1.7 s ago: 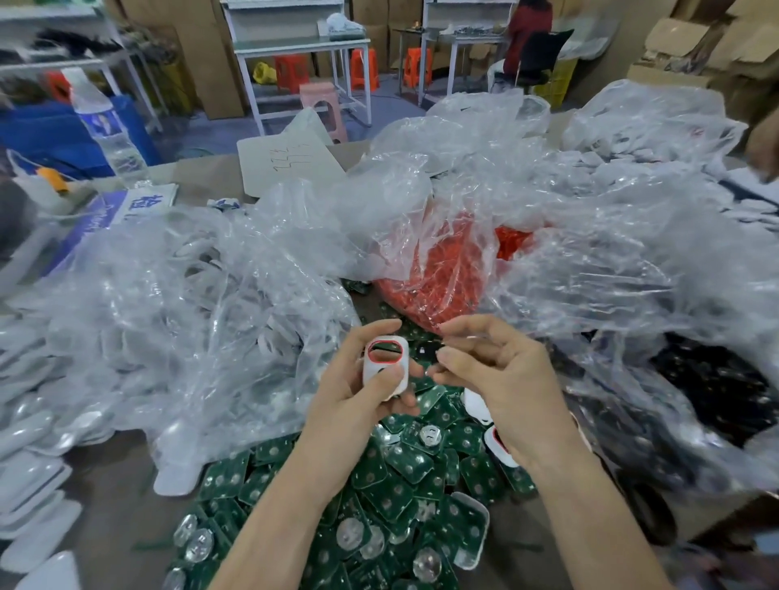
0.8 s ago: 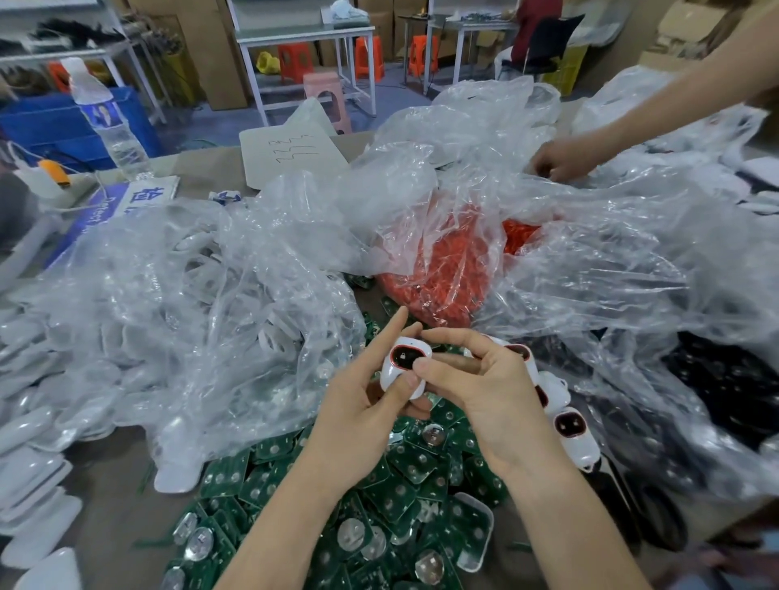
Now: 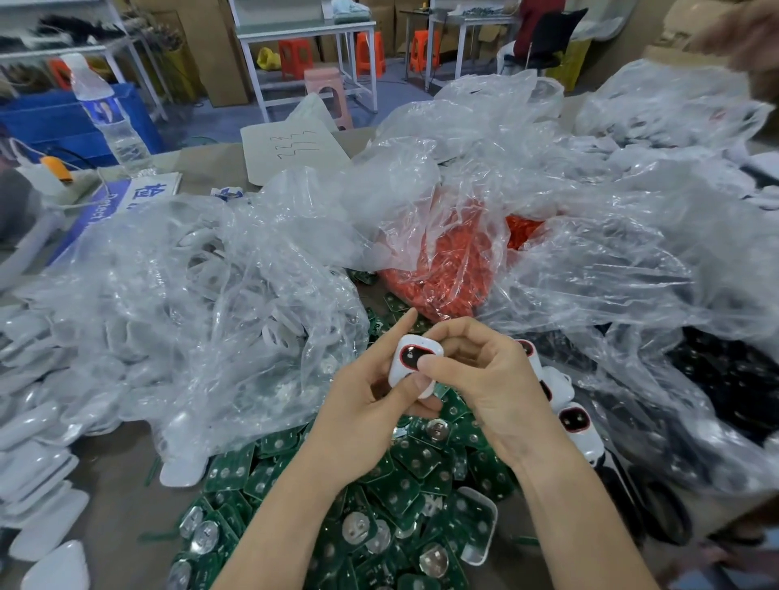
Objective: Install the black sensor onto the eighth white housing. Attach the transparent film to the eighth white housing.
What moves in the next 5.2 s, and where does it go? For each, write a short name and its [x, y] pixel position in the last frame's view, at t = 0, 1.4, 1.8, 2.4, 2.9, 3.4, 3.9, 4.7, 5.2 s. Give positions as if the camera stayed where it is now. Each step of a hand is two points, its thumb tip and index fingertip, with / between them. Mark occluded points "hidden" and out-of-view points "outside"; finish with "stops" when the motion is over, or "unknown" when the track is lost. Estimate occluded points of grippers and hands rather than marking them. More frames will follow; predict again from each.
white housing with red oval rim: [415, 366] [395, 353] [394, 353] [397, 359] [396, 358] [365, 340] [368, 342] [379, 349] [381, 348]
black oval sensor: [416, 358] [394, 365] [393, 364] [394, 369] [393, 367] [360, 350] [364, 353] [377, 358] [377, 357]
small white button: hidden hidden hidden hidden hidden [405, 308] [397, 315] [384, 335] [387, 337]
left hand: [429, 374]/[419, 311] [397, 365]/[416, 349] [398, 374]/[417, 355] [400, 376]/[415, 353] [399, 378]/[407, 350] [368, 352]/[374, 330] [372, 357]/[377, 332] [384, 357]/[381, 335] [389, 360]/[386, 336]
right hand: [413, 365]/[421, 343] [581, 186]/[581, 191] [568, 183]/[560, 180] [558, 176]/[558, 170] [542, 141]/[543, 133] [402, 318]/[396, 299] [391, 318]/[392, 307] [381, 335]/[392, 314] [382, 337]/[389, 313]

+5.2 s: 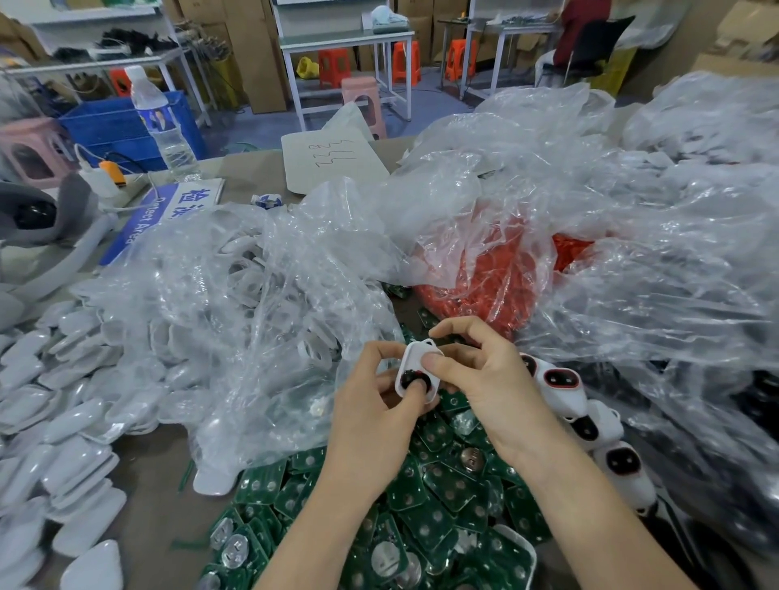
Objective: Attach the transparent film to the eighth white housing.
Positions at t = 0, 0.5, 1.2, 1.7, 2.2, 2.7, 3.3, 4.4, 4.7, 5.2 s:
white housing with red oval rim: [419, 370] [418, 369] [421, 381] [403, 380] [401, 378] [402, 379] [403, 378] [418, 378] stops
black oval sensor: [415, 380] [416, 379] [413, 389] [404, 393] [400, 389] [399, 391] [402, 389] [419, 391] stops
transparent film: hidden hidden hidden hidden [423, 231] [457, 260] [443, 348] [420, 386] stops
left hand: [427, 383]/[425, 357] [419, 381]/[420, 367] [431, 372]/[437, 369] [402, 373]/[410, 358] [380, 348]/[410, 350] [385, 348]/[415, 350] [393, 367]/[411, 349] [405, 384]/[424, 345] stops
right hand: [420, 357]/[428, 334] [420, 355]/[429, 335] [428, 367]/[436, 367] [425, 265]/[410, 268] [419, 233]/[420, 227] [480, 269]/[482, 253] [457, 351]/[458, 341] [432, 370]/[433, 372] [426, 367]/[428, 371] [423, 367]/[426, 371]

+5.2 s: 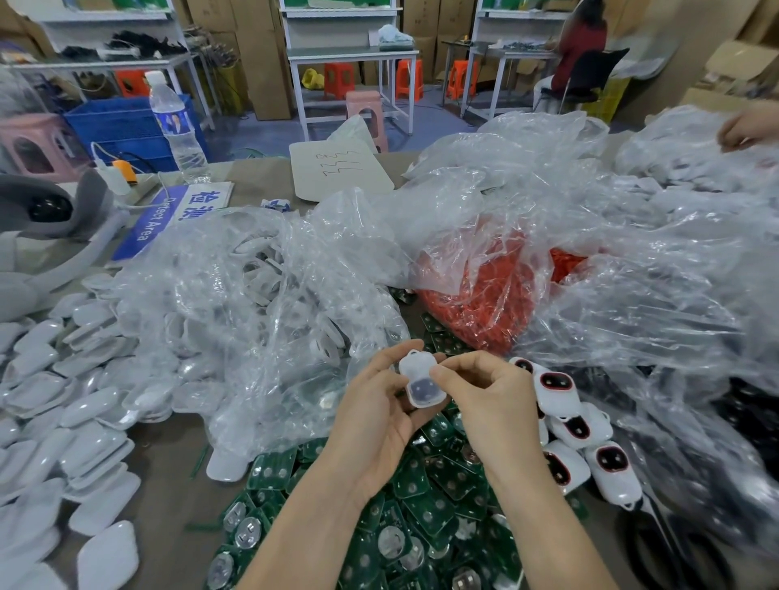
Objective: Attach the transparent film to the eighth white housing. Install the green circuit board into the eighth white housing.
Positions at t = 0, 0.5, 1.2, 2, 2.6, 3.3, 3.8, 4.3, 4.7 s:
white housing with red oval rim: [422, 377] [425, 378] [430, 382] [425, 394] [403, 380] [402, 376] [394, 369] [391, 363] [381, 360]
black oval sensor: [425, 389] [427, 390] [437, 391] [427, 386] [406, 369] [402, 365] [391, 359] [385, 355] [375, 355]
transparent film: [425, 384] [427, 385] [433, 386] [426, 393] [403, 378] [402, 374] [394, 366] [388, 360] [380, 359]
green circuit board: hidden hidden hidden hidden [480, 363] [475, 386] [449, 367] [441, 377] [431, 378]
left hand: [411, 385]/[429, 348] [417, 381]/[433, 349] [421, 371]/[424, 355] [434, 381]/[446, 357] [408, 364]/[419, 343] [402, 374]/[417, 343] [398, 373]/[392, 342] [405, 379]/[387, 341] [388, 354]/[378, 340]
right hand: [428, 367]/[432, 369] [430, 376]/[439, 370] [432, 390]/[428, 380] [435, 384]/[428, 359] [489, 360]/[483, 362] [475, 376]/[439, 368] [458, 399]/[416, 380] [443, 414]/[404, 373] [436, 412]/[383, 376]

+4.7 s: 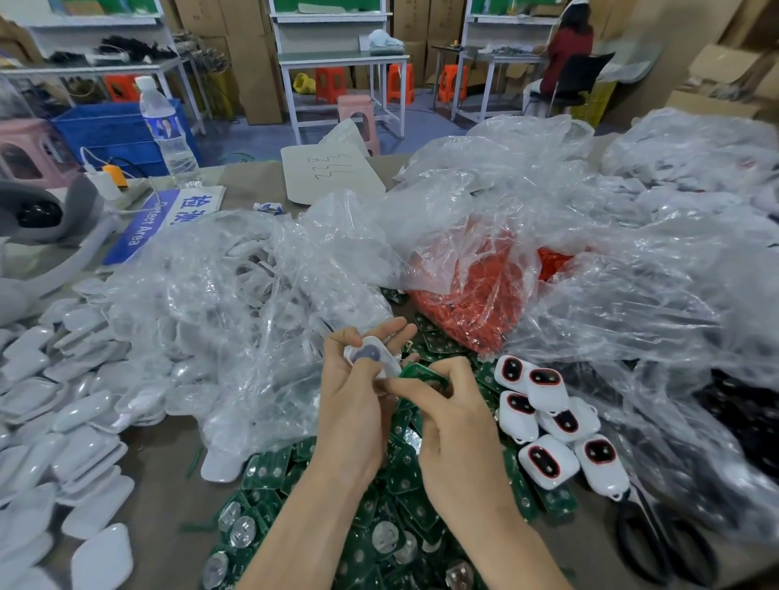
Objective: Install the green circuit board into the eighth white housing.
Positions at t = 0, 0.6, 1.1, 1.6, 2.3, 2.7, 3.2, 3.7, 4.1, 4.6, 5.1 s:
white housing with red oval rim: [374, 359] [373, 366] [374, 366] [377, 368] [381, 370] [385, 372] [393, 375] [389, 374] [392, 376] [396, 379] [397, 388]
black oval sensor: [368, 354] [364, 355] [370, 356] [373, 360] [376, 362] [379, 364] [388, 365] [385, 363] [389, 367] [393, 369] [389, 375]
transparent film: [372, 358] [372, 363] [374, 364] [377, 366] [380, 368] [384, 371] [392, 373] [388, 371] [391, 374] [395, 377] [393, 386]
green circuit board: [422, 376] [548, 459] [578, 516] [580, 531] [571, 526] [564, 482] [554, 413] [462, 341] [435, 344] [445, 357] [411, 370]
left hand: [381, 353]/[370, 338] [373, 357]/[364, 340] [376, 360]/[367, 344] [379, 362]/[371, 345] [374, 345]/[389, 324] [380, 347]/[389, 333] [398, 385]/[397, 341] [388, 376]/[404, 326] [383, 371]/[406, 332] [390, 371]/[411, 333] [395, 372]/[417, 333]
right hand: [429, 409]/[375, 374] [549, 472]/[547, 428] [588, 500]/[553, 497] [574, 539]/[581, 512] [565, 532]/[581, 512] [577, 498]/[554, 481] [529, 408]/[539, 393] [468, 345]/[466, 321] [432, 349]/[436, 322] [437, 351]/[445, 341] [416, 359]/[415, 355]

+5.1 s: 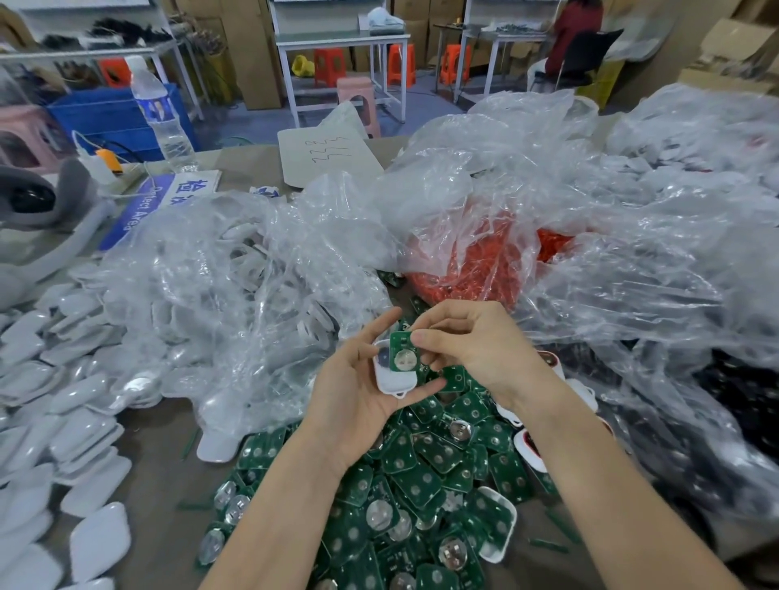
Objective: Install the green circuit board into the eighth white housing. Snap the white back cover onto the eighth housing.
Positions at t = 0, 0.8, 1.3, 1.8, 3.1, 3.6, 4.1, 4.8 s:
white housing with red oval rim: [392, 370] [396, 369] [395, 363] [413, 342] [413, 335] [400, 346] stops
green circuit board: [405, 352] [397, 367] [395, 360] [413, 338] [412, 334] [399, 342] stops
white back cover: hidden hidden hidden hidden [47, 557] [79, 551] [149, 430] [409, 331]
left hand: [389, 353]/[413, 315] [391, 355]/[413, 313] [399, 364]/[410, 298] [404, 340]/[418, 323] [406, 369]/[403, 351] [401, 348]/[403, 325] [400, 346]/[403, 323] [386, 335]/[408, 320]
right hand: [411, 341]/[410, 336] [399, 348]/[399, 345] [398, 346]/[405, 325] [418, 328]/[417, 324] [178, 365]/[173, 369] [87, 531]/[52, 536] [137, 463]/[124, 408] [408, 356]/[400, 304]

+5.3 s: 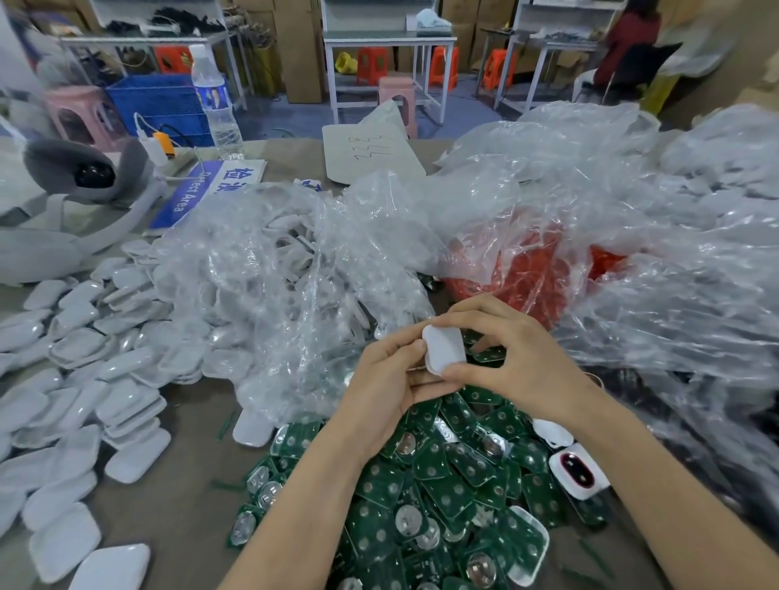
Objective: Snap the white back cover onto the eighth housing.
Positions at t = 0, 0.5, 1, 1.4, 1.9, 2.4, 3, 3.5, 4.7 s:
white housing with red oval rim: [438, 354] [451, 350] [455, 345] [452, 322] [457, 335] [456, 340] [458, 347] [460, 342] [457, 340]
white back cover: [444, 349] [454, 346] [457, 342] [455, 319] [459, 333] [458, 338] [459, 344] [463, 340] [460, 338]
left hand: [425, 343]/[448, 329] [448, 358]/[460, 319] [453, 354]/[455, 324] [457, 348]/[444, 310] [454, 354]/[453, 318] [448, 353]/[450, 328] [443, 338]/[446, 344] [450, 336]/[449, 342] [434, 324]/[459, 317]
right hand: [438, 368]/[426, 319] [460, 336]/[447, 311] [465, 337]/[460, 317] [462, 323]/[465, 294] [468, 323]/[464, 317] [465, 332]/[465, 324] [470, 339]/[470, 329] [469, 333]/[469, 324] [469, 343]/[463, 322]

